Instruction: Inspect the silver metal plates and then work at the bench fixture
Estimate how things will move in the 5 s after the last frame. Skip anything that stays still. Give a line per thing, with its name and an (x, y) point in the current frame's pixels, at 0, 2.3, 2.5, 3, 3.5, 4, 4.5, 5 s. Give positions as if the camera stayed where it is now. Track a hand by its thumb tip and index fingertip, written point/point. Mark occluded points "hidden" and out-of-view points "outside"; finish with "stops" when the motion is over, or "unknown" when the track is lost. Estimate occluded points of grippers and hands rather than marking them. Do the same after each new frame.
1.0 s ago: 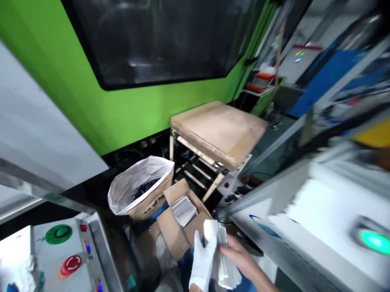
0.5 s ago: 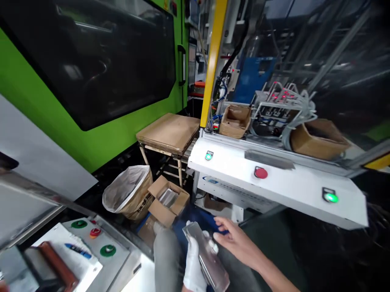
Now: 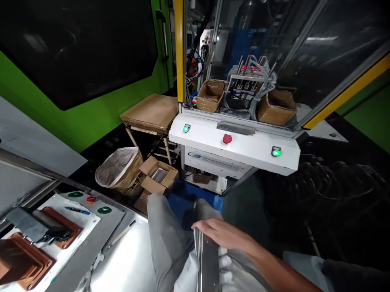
stack of silver metal plates: (207, 261) (243, 139) (241, 131) (234, 135) (239, 145) (238, 143) (240, 144) (236, 143)
right hand: (199, 221)/(189, 229) (239, 122)/(232, 121) (249, 122)/(238, 128) (245, 143)/(233, 133) (246, 138)/(237, 136) (249, 141)/(242, 144) (258, 132)/(250, 142) (253, 136)/(240, 135)

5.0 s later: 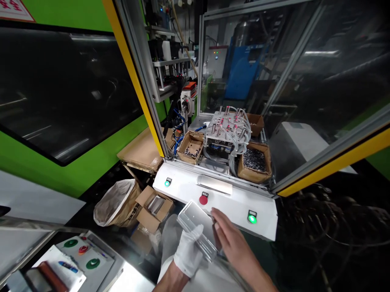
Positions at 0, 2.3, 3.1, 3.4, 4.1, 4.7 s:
silver metal plate: hidden hidden (210, 195) (209, 183) hidden hidden
left hand: (201, 225)/(202, 215) (200, 225)/(203, 214) (202, 227)/(200, 212) (201, 228)/(197, 213) (199, 225)/(199, 213) (198, 225)/(195, 211)
right hand: (215, 224)/(208, 212) (220, 191)/(213, 188) (215, 197)/(210, 194) (217, 190)/(211, 183) (220, 190)/(211, 183) (206, 212)/(205, 211)

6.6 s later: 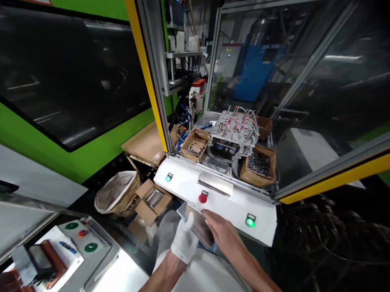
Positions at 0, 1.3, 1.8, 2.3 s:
silver metal plate: hidden (211, 192) (212, 183) (217, 184)
left hand: (195, 211)/(198, 205) (189, 219)/(191, 205) (193, 215)/(190, 202) (195, 212)/(192, 199)
right hand: (206, 221)/(199, 212) (215, 188)/(211, 187) (225, 189)/(214, 178) (206, 202)/(204, 200)

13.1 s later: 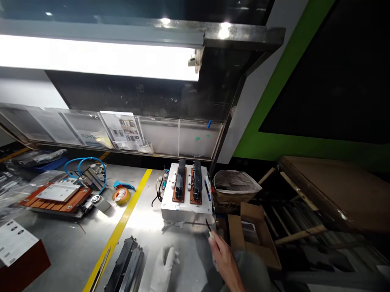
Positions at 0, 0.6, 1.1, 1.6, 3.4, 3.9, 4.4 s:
left hand: (173, 248)/(173, 250) (184, 173)/(185, 169) stops
right hand: (210, 238)/(207, 230) (192, 171)/(187, 168) (190, 171)/(184, 172) (190, 171)/(184, 172) (192, 172)/(185, 168) (190, 183)/(181, 183) (189, 181)/(181, 180)

